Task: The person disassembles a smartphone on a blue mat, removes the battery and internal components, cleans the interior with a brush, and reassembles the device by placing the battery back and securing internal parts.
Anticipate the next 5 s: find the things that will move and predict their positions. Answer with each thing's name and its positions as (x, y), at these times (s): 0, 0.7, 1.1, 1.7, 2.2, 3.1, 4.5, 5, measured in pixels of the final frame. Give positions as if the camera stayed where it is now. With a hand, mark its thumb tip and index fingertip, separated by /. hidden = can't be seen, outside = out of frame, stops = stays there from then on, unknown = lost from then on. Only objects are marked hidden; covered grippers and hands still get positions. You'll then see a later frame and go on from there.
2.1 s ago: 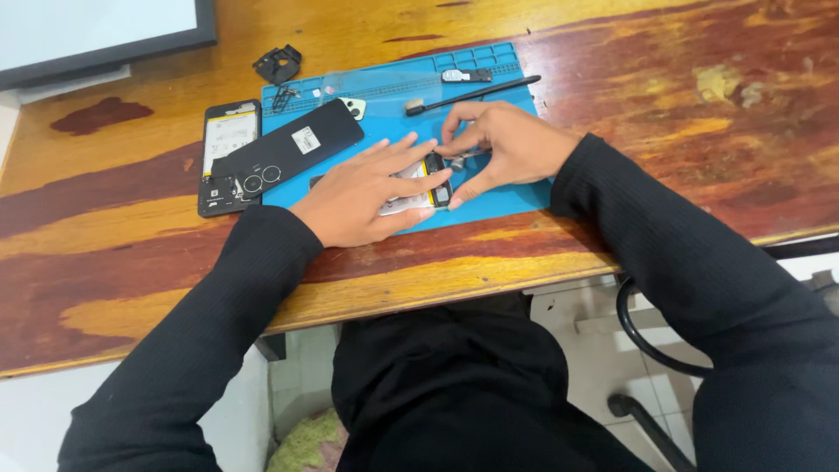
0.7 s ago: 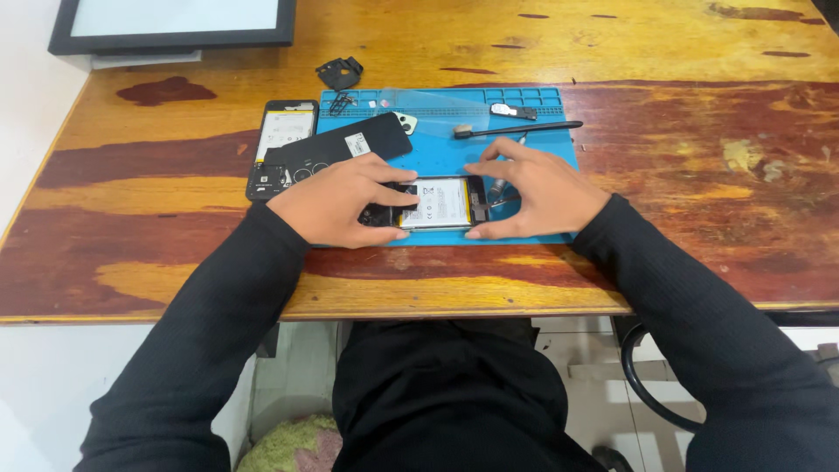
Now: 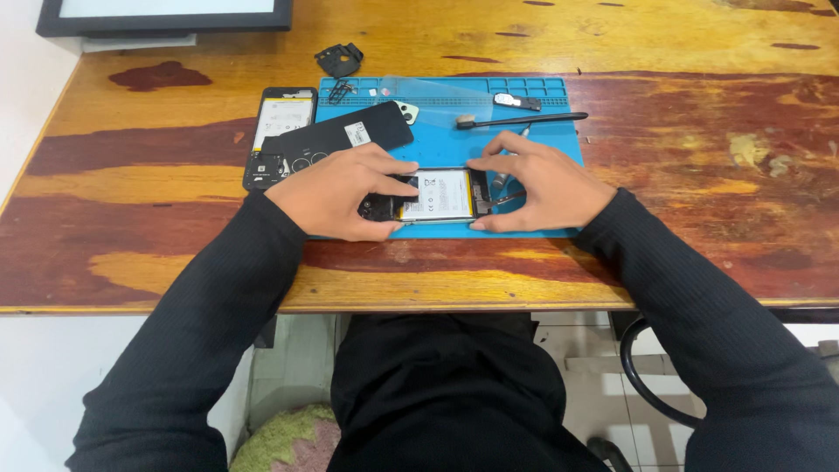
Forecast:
thin metal tweezers: (506, 198) (512, 215) (510, 217) (511, 220) (509, 222) (506, 214) (513, 192) (492, 182)
left hand: (393, 230)/(412, 191) (394, 230)/(405, 194) (395, 230)/(405, 195) (397, 230)/(406, 196) (396, 231)/(406, 194) (413, 229)/(402, 196) (433, 240)/(434, 165) (444, 230)/(442, 169)
right hand: (478, 234)/(476, 164) (491, 234)/(489, 217) (491, 237)/(486, 222) (493, 239)/(487, 223) (491, 242)/(487, 229) (484, 229)/(490, 210) (488, 229)/(486, 170) (491, 229)/(480, 170)

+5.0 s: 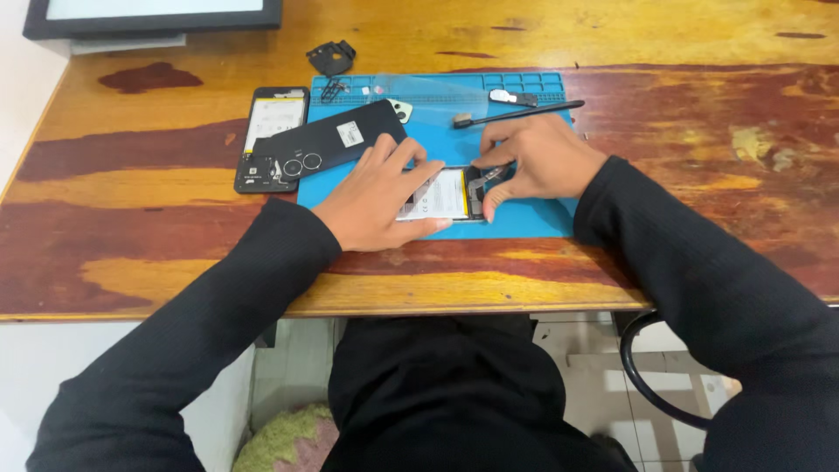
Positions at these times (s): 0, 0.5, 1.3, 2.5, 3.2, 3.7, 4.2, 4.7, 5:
thin metal tweezers: (492, 176) (491, 168) (487, 159) (486, 165) (487, 164) (481, 165) (485, 160) (478, 155) (485, 157)
left hand: (442, 225)/(440, 163) (452, 230)/(435, 168) (409, 234)/(395, 165) (360, 224)/(372, 161) (359, 225)/(352, 174) (395, 224)/(415, 154) (411, 225)/(423, 159) (419, 220)/(442, 162) (392, 169)/(398, 114)
right hand: (491, 223)/(479, 163) (495, 227)/(480, 168) (498, 222)/(496, 157) (495, 221)/(486, 157) (492, 219)/(484, 149) (493, 216)/(460, 154) (495, 217)/(458, 155) (491, 210)/(467, 152) (483, 191)/(477, 137)

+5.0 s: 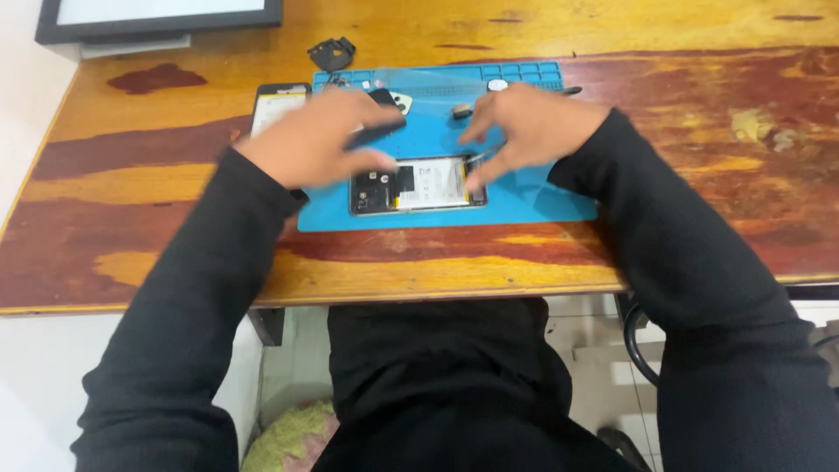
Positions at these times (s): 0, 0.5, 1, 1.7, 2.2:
black phone back cover with white sticker: (361, 115) (342, 128) (304, 99) (290, 128) (287, 126)
thin metal tweezers: (477, 157) (539, 105) (590, 63) stops
left hand: (386, 169)/(392, 117) (361, 155)/(336, 93) (322, 123)/(276, 85) (313, 129)/(255, 129) (321, 118)/(253, 94)
right hand: (476, 191)/(469, 138) (549, 81)/(546, 73) (610, 65)/(611, 59) (605, 74)/(611, 74) (565, 95)/(554, 68)

